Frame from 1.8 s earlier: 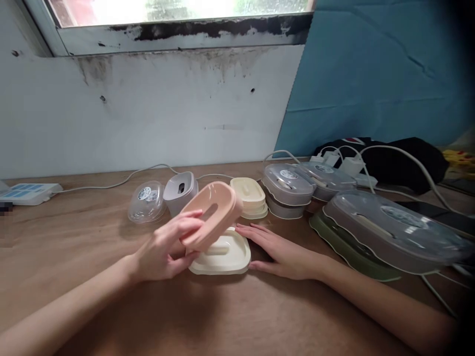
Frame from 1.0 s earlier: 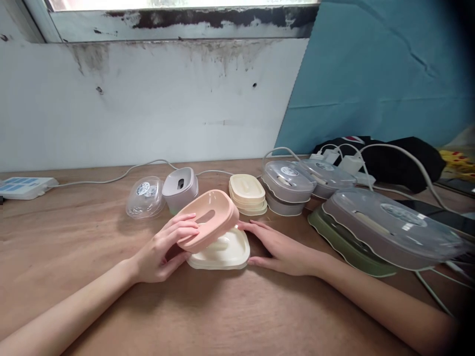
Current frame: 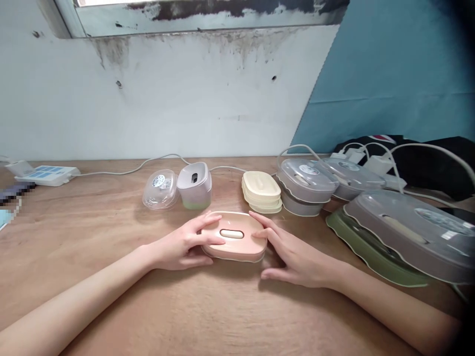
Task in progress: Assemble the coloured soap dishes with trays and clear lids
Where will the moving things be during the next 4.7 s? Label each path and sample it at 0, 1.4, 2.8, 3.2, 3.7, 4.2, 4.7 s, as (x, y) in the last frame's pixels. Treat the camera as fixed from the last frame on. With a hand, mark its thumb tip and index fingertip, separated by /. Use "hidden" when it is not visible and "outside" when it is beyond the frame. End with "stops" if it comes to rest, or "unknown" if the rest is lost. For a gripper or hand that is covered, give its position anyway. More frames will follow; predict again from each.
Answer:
pink soap dish: (233, 236) (236, 238) (269, 266) (314, 234) (338, 243) stops
cream tray: (232, 234) (234, 235) hidden hidden hidden (327, 240) (327, 240)
clear lid with sticker: (160, 187) (207, 208) (266, 256) (310, 228) (341, 239) stops
left hand: (211, 258)/(227, 243) (211, 242)/(206, 199) (243, 278)/(267, 253) (248, 244)/(257, 225) (231, 265)/(241, 239) (221, 264)/(227, 230) (221, 263)/(228, 230)
right hand: (260, 273)/(253, 241) (261, 259)/(256, 241) (285, 296)/(255, 272) (313, 255)/(291, 230) (280, 255)/(267, 228) (244, 269)/(229, 238) unknown

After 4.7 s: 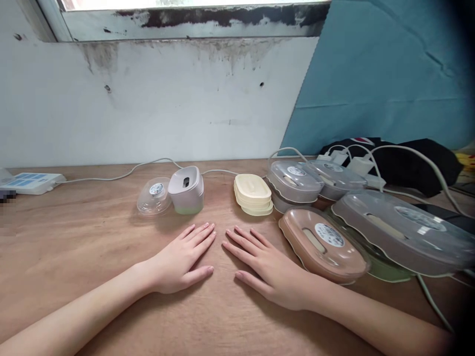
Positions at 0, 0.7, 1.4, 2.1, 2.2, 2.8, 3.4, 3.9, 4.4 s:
cream tray: (252, 188) (252, 188) (226, 208) (222, 244) (223, 243) (220, 243) (222, 243) (230, 256) (221, 237)
grey soap dish: (186, 182) (186, 182) (186, 182) (186, 182) (186, 182) (188, 182) (201, 210) (222, 233) (222, 238)
left hand: (213, 269)/(219, 234) (213, 270)/(219, 235) (197, 236)/(199, 208) (207, 269)/(216, 224) (210, 270)/(217, 225) (194, 188)/(190, 180) (185, 244)/(196, 227) (196, 255)/(219, 246) (198, 258)/(218, 247)

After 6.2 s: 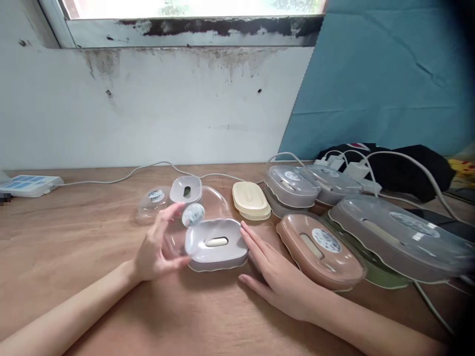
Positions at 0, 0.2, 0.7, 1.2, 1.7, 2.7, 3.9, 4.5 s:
cream tray: (217, 242) (215, 243) (213, 242) (216, 243) (215, 244) (228, 251) (320, 230) (320, 230)
grey soap dish: (217, 245) (216, 247) (214, 246) (216, 247) (216, 248) (229, 256) (331, 238) (331, 238)
clear lid with sticker: (195, 221) (208, 234) (212, 236) (217, 237) (217, 238) (229, 248) (333, 224) (333, 224)
left hand: (189, 249)/(180, 202) (195, 264)/(195, 214) (194, 264)/(202, 220) (199, 263)/(212, 227) (201, 266)/(212, 227) (199, 259)/(204, 215) (205, 268)/(211, 233) (205, 268)/(211, 234)
right hand: (244, 274)/(238, 231) (245, 274)/(239, 230) (244, 274)/(243, 222) (246, 260)/(236, 232) (244, 253)/(239, 234) (248, 292)/(239, 237) (220, 271)/(213, 239) (222, 271)/(213, 240)

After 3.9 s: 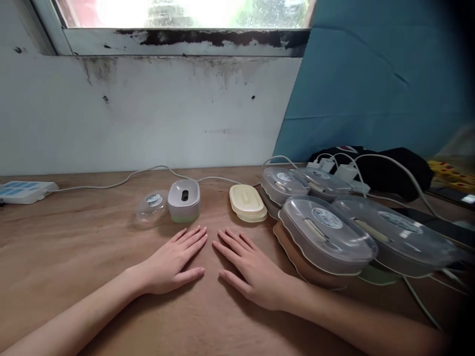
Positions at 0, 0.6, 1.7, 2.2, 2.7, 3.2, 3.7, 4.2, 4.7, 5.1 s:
cream tray: (246, 200) (246, 200) (240, 211) (223, 226) (221, 262) (222, 271) (221, 262) stops
grey soap dish: (184, 197) (184, 197) (184, 197) (184, 197) (184, 197) (184, 197) (184, 197) (184, 197) (184, 192) (197, 198)
cream tray: (250, 218) (250, 218) (250, 218) (250, 218) (228, 213) (216, 206) stops
left hand: (204, 270)/(210, 235) (204, 270)/(209, 236) (205, 257)/(205, 223) (204, 258)/(205, 217) (202, 291)/(212, 231) (205, 292)/(212, 235) (205, 294)/(210, 234) (201, 235)/(196, 204) (193, 208)/(192, 198) (188, 229)/(198, 209)
right hand: (219, 273)/(211, 241) (221, 273)/(212, 242) (236, 248)/(236, 224) (240, 246)/(231, 247) (240, 248)/(239, 224) (212, 237)/(216, 217) (236, 281)/(230, 234) (236, 288)/(229, 231) (236, 290)/(229, 231) (236, 284)/(232, 226)

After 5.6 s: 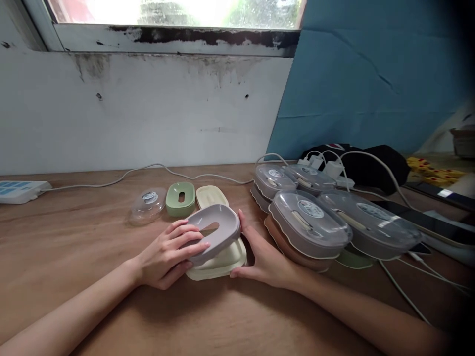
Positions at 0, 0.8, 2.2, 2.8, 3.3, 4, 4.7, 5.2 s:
cream tray: (219, 262) (218, 245) (216, 247) (216, 247) (215, 245) (215, 247) (216, 250) hidden
grey soap dish: (212, 231) (219, 248) (217, 249) (217, 250) (215, 248) (216, 251) (217, 254) (233, 261)
clear lid with sticker: (148, 204) (148, 204) (149, 198) (152, 196) (190, 207) (217, 241) (218, 243) (236, 250)
left hand: (188, 260)/(210, 246) (197, 282)/(218, 260) (154, 203)/(147, 192) (157, 202)/(148, 189) (192, 237)/(189, 201) (200, 269)/(219, 241) (194, 263)/(210, 233) (208, 230)/(220, 211)
right hand: (230, 275)/(240, 209) (234, 284)/(225, 236) (234, 284)/(223, 238) (234, 287)/(224, 236) (233, 274)/(238, 210) (233, 267)/(228, 233) (236, 277)/(233, 241) (246, 294)/(229, 266)

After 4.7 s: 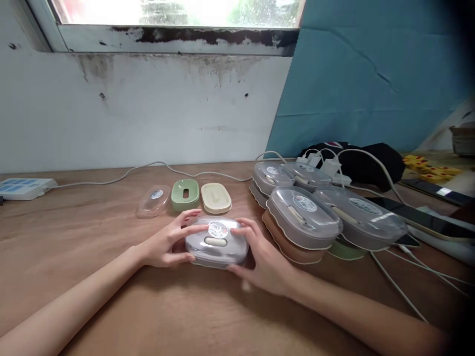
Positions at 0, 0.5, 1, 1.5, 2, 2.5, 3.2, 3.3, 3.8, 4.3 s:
grey soap dish: (217, 245) (232, 251) (242, 207) (241, 194) stops
clear lid with sticker: (217, 235) (234, 241) (243, 199) (241, 188) stops
cream tray: (216, 198) (216, 198) (216, 198) (216, 198) (216, 198) (216, 198) (216, 198) (216, 198) (213, 197) (208, 235)
left hand: (195, 253)/(210, 226) (208, 224)/(220, 206) (208, 223)/(213, 208) (208, 224)/(213, 208) (200, 259)/(212, 233) (200, 257)/(212, 232) (204, 259)/(215, 229) (204, 258)/(215, 229) (213, 234)/(214, 207) (195, 237)/(191, 253)
right hand: (234, 267)/(231, 233) (243, 281)/(228, 255) (251, 225)/(237, 207) (234, 234)/(235, 216) (220, 267)/(211, 233) (224, 262)/(212, 235) (223, 260)/(209, 233) (224, 261)/(209, 233) (225, 259)/(217, 225) (225, 256)/(217, 220)

